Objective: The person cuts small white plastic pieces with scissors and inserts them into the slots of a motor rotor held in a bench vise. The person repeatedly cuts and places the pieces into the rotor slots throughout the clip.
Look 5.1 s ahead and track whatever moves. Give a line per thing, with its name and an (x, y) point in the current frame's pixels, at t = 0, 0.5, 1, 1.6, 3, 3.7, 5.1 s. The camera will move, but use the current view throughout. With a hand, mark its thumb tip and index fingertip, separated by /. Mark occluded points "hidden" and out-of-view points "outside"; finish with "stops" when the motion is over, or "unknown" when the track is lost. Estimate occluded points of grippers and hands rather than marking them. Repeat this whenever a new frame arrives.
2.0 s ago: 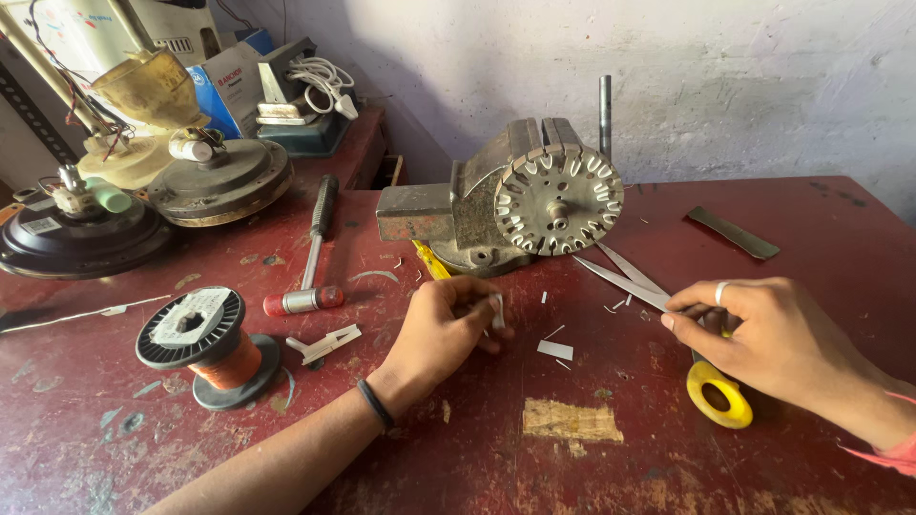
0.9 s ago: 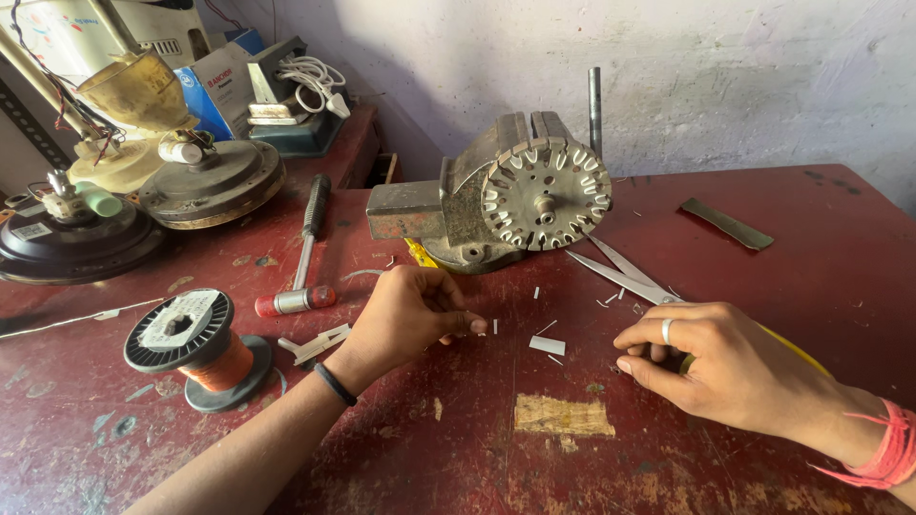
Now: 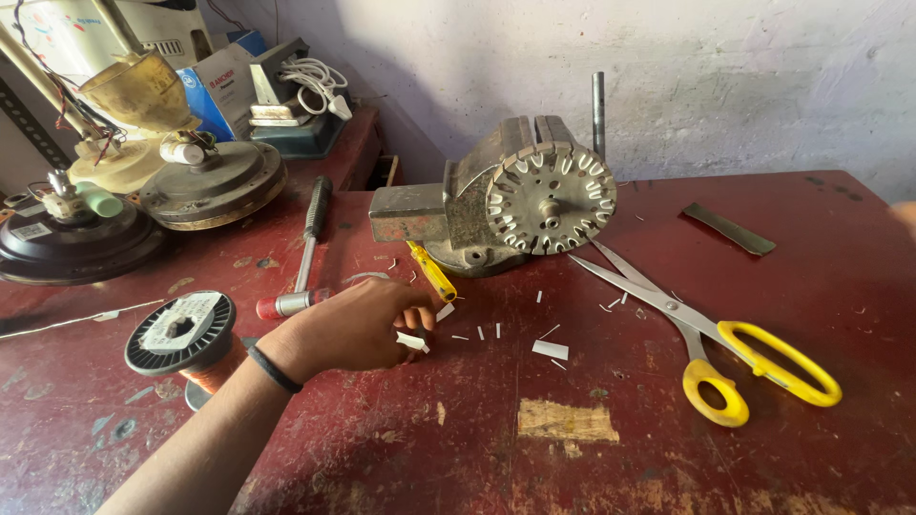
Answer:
small white plastic piece: (412, 340) (415, 340) (414, 340) hidden (645, 330) (647, 326) (641, 332)
left hand: (410, 355)/(427, 328) (375, 305)/(408, 278) (412, 363)/(437, 323) (558, 303)/(547, 292) (633, 331)/(621, 341) (634, 324)/(626, 328) (632, 332)/(626, 340)
right hand: (791, 216)/(801, 215) (796, 214)/(804, 214) (730, 258)/(737, 253) (622, 351)/(617, 305) (661, 331)/(642, 337) (666, 337)/(648, 333) (653, 351)/(639, 343)

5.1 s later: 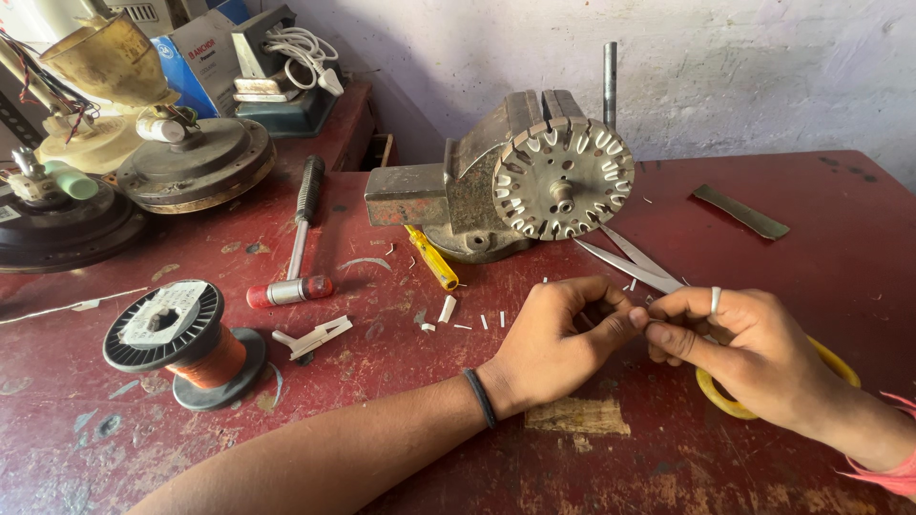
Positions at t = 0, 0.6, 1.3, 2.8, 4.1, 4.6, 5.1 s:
yellow-handled scissors: (676, 289) (676, 289) (676, 289) (692, 297) (716, 319) (691, 341) (676, 335)
small white plastic piece: (646, 318) (650, 321) (643, 326) (638, 359) (621, 316) stops
left hand: (638, 318)/(630, 326) (638, 318)/(630, 327) (631, 311)/(633, 329) (615, 419)/(616, 374) (672, 479)/(628, 344) (670, 486)/(629, 347) (663, 487)/(628, 353)
right hand: (657, 337)/(642, 328) (657, 337)/(639, 324) (664, 337)/(647, 329) (682, 314)/(688, 271) (707, 339)/(710, 317) (680, 356)/(658, 326) (695, 364)/(680, 352)

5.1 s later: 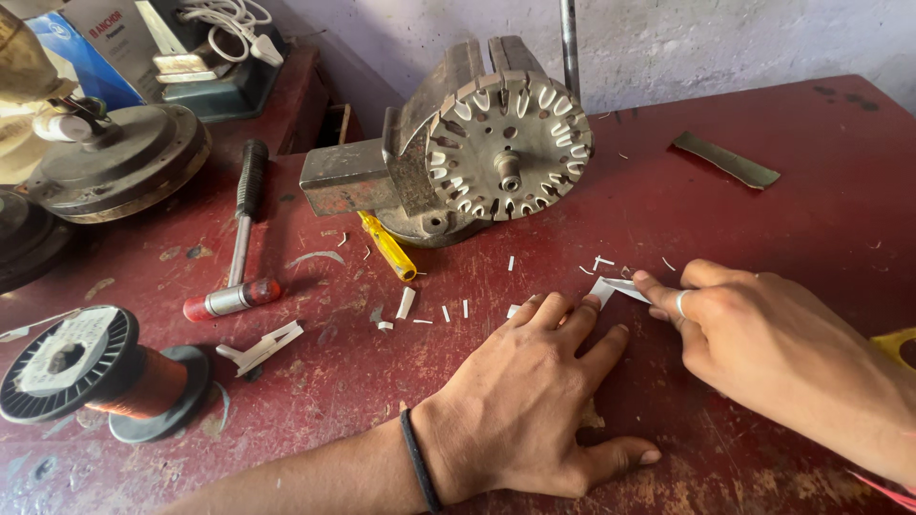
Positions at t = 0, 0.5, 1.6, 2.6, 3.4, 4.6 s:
yellow-handled scissors: (658, 302) (690, 303) (696, 290) (682, 290) (723, 268) (709, 280)
small white plastic piece: (601, 292) (603, 288) (603, 284) (604, 284) (612, 295) (583, 301)
left hand: (649, 463)/(609, 324) (655, 455)/(610, 315) (646, 435)/(604, 317) (628, 394)/(595, 307) (583, 302)/(602, 285) (642, 402)/(603, 361)
right hand: (683, 324)/(667, 311) (662, 310)/(650, 273) (676, 295)/(659, 266) (713, 319)/(665, 294) (684, 278)/(677, 251) (690, 294)/(657, 274)

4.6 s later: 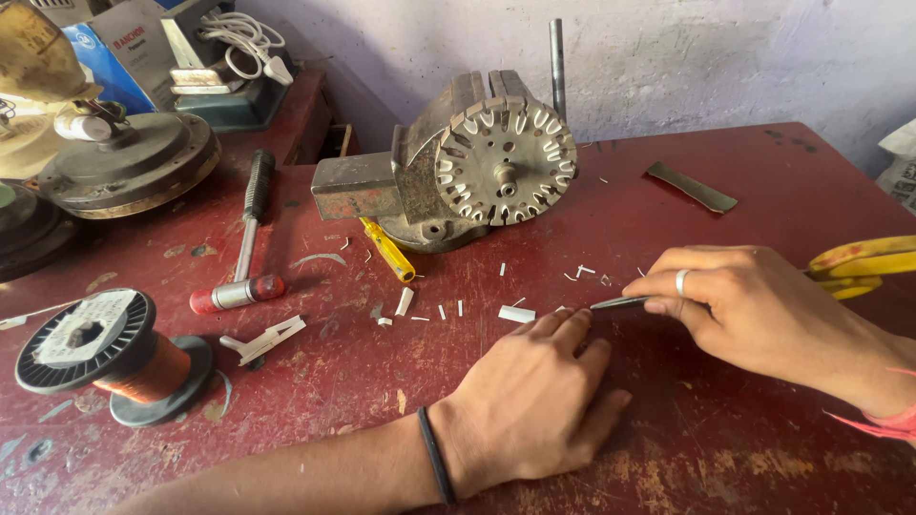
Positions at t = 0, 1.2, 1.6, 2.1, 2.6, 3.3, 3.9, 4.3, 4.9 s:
yellow-handled scissors: (680, 296) (702, 331) (685, 316) (689, 321) (681, 307) (873, 224) (777, 202) (769, 207) (749, 219)
small white plastic piece: (567, 310) (599, 341) (598, 341) (596, 332) (598, 336) (595, 337) (592, 337) hidden hidden
left hand: (620, 404)/(585, 367) outside/(650, 404) outside/(651, 406) (650, 510)/(637, 404) (650, 503)/(627, 414) (580, 340)/(589, 327) (557, 352)/(575, 335) (559, 360)/(606, 328) (560, 340)/(553, 326)
right hand: (663, 309)/(634, 291) (667, 348)/(675, 347) (633, 325)/(649, 315) (640, 334)/(652, 325) (623, 315)/(636, 299) outside/(898, 165) (753, 182)/(754, 171) (787, 164)/(755, 168) (740, 204)/(727, 180)

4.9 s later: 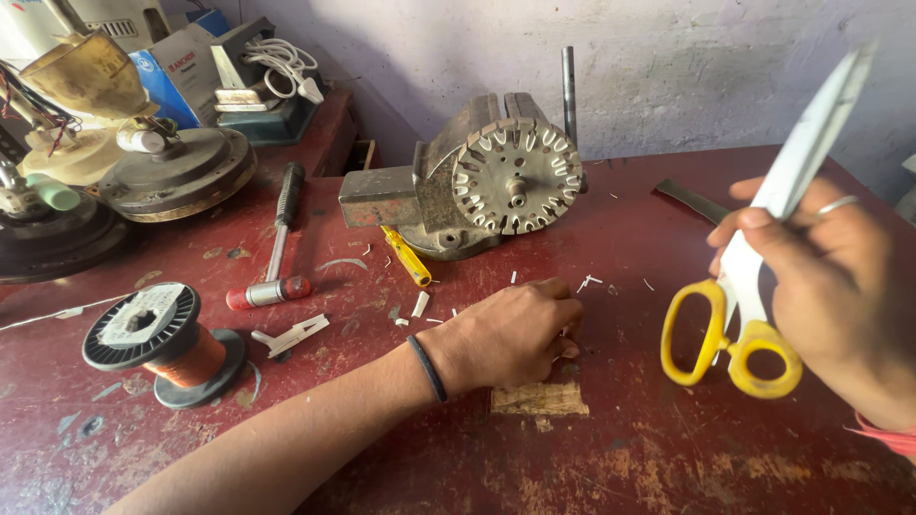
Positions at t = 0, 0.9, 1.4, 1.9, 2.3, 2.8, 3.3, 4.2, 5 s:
yellow-handled scissors: (756, 236) (685, 292) (669, 206) (644, 269) (634, 285) (635, 286) (641, 298) stops
small white plastic piece: hidden (570, 259) (550, 218) (556, 220) (571, 228) (572, 231) (578, 242) (575, 244) (585, 258)
left hand: (569, 350)/(563, 337) (564, 266)/(566, 260) (549, 225)/(551, 232) (558, 230)/(572, 232) (572, 252)/(583, 242) (577, 258)/(588, 248) (576, 265)/(591, 264) (572, 262)/(582, 254) (583, 276)/(595, 272)
right hand: (747, 221)/(734, 198) (652, 326)/(640, 329) (692, 331)/(646, 244) (619, 408)/(634, 281) (605, 398)/(629, 276) (606, 394)/(630, 278) (621, 397)/(629, 309) (628, 386)/(636, 330) (624, 404)/(629, 324)

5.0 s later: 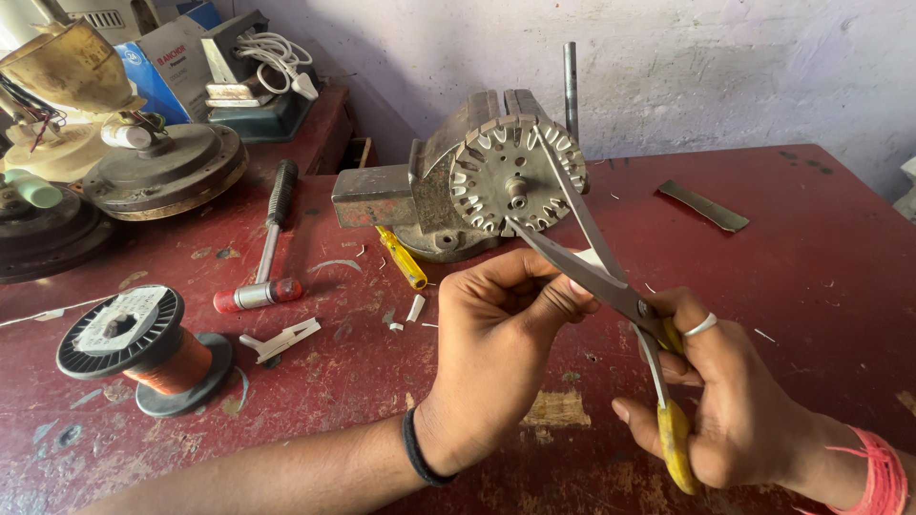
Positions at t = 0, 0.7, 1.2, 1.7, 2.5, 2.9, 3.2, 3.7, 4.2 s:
yellow-handled scissors: (643, 308) (637, 312) (640, 313) (637, 314) (637, 318) (639, 320) (639, 324) (714, 240) (675, 260)
small white plastic piece: (587, 260) (583, 262) (590, 268) (588, 268) (593, 278) (584, 285) (585, 288) (569, 258) (553, 251)
left hand: (584, 280)/(596, 275) (582, 277)/(593, 276) (587, 286)/(596, 286) (588, 286)/(599, 285) (597, 297)/(604, 296) (602, 299)/(608, 300) (604, 303)/(609, 302) (576, 268)/(581, 265) (576, 255)/(574, 255)
right hand: (624, 410)/(630, 328) (627, 408)/(631, 347) (625, 410)/(627, 338) (623, 410)/(629, 343) (624, 415)/(630, 348) (625, 416)/(629, 350) (622, 415)/(638, 359) (652, 350)/(683, 285) (632, 371)/(657, 304)

